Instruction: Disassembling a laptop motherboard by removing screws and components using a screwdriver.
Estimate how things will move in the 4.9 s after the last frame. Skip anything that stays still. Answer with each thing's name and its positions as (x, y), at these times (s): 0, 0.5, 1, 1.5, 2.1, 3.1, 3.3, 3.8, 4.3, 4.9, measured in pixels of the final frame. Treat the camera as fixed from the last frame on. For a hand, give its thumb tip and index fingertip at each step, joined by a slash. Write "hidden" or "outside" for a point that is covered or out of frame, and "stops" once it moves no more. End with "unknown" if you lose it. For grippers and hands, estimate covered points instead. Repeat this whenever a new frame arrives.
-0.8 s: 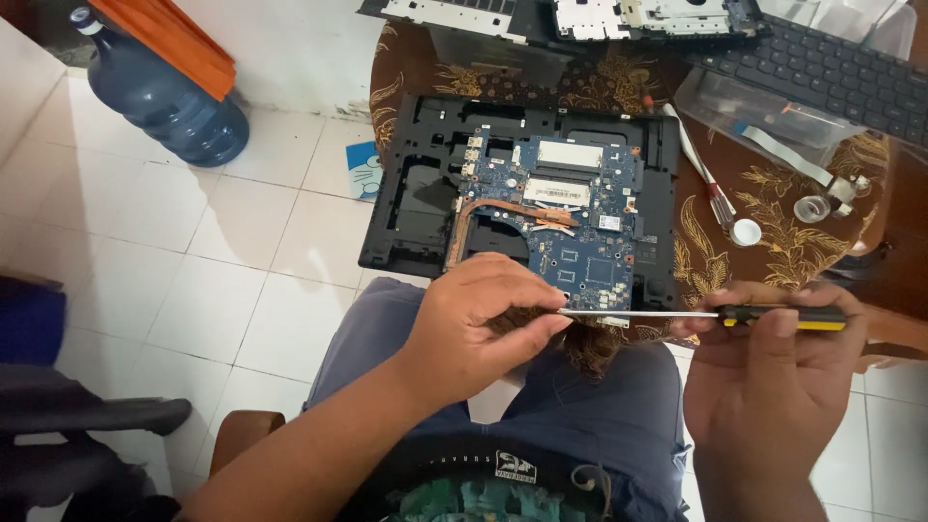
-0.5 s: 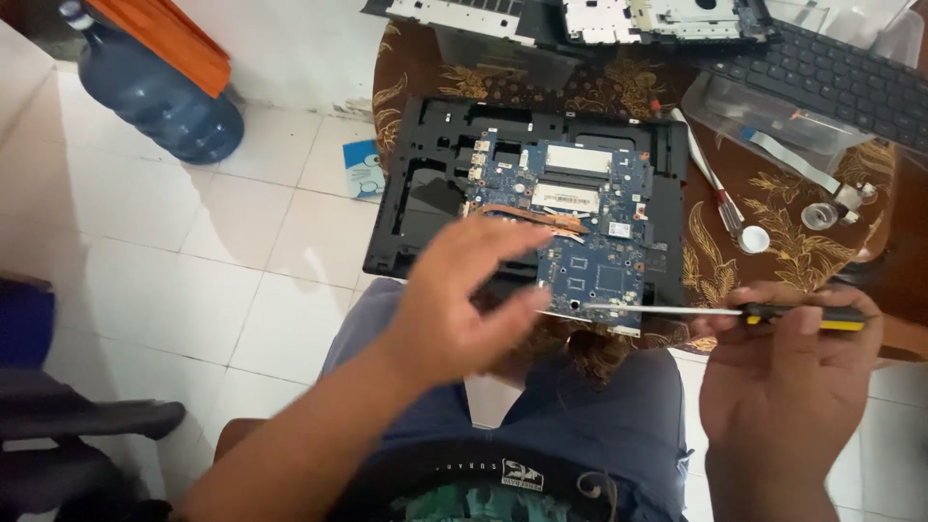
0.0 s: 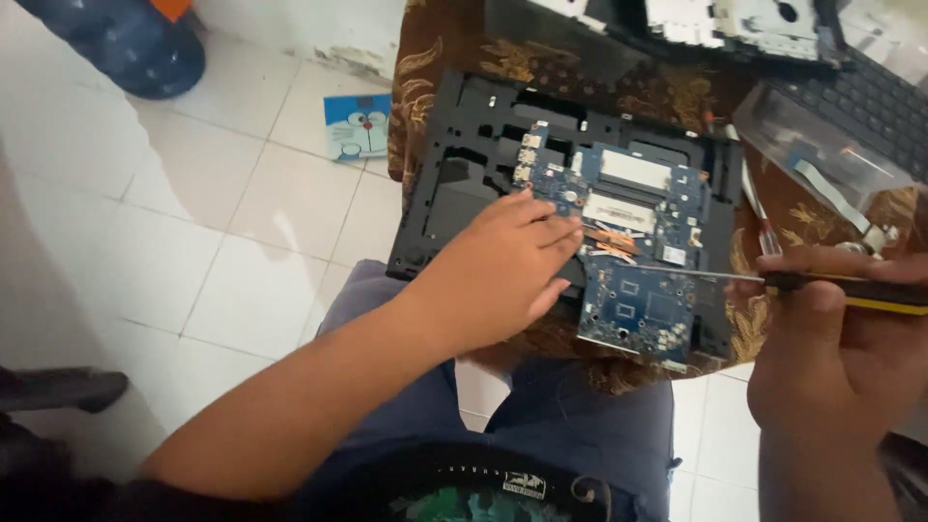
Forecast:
black and yellow screwdriver: (776, 280) (720, 253) (706, 247) (707, 248) (706, 245) (664, 218) (656, 216) (657, 225) (637, 203) (635, 229)
right hand: (828, 280)/(864, 269) (750, 247)/(783, 235) (735, 244)/(765, 233) (735, 241)/(760, 227) (733, 236)/(759, 223) (687, 203)/(707, 151) (680, 196)/(690, 128) (659, 172)/(687, 162) (648, 165)/(645, 158) (678, 179)/(676, 214)

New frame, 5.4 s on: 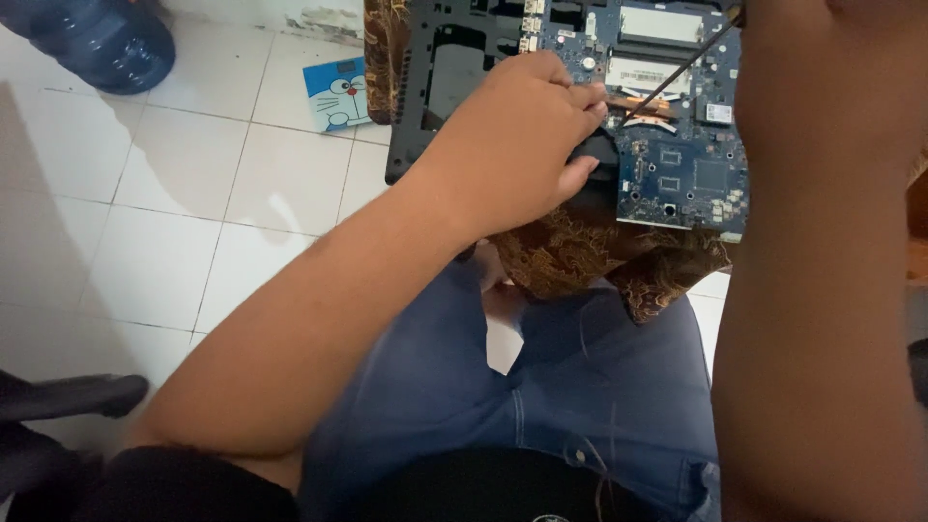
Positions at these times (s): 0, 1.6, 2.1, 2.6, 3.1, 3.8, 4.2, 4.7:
black and yellow screwdriver: (728, 23) hidden hidden hidden (785, 207) stops
blue laptop motherboard with copper heat pipe: (648, 103) (648, 103) (648, 103) (648, 103) (648, 103) (648, 103) (648, 103) (658, 82)
left hand: (594, 163)/(604, 104) (594, 162)/(598, 103) (591, 162)/(599, 102) (565, 206)/(616, 95) (538, 207)/(582, 69) (541, 222)/(570, 38) (545, 218)/(495, 107) (567, 83)/(532, 58)

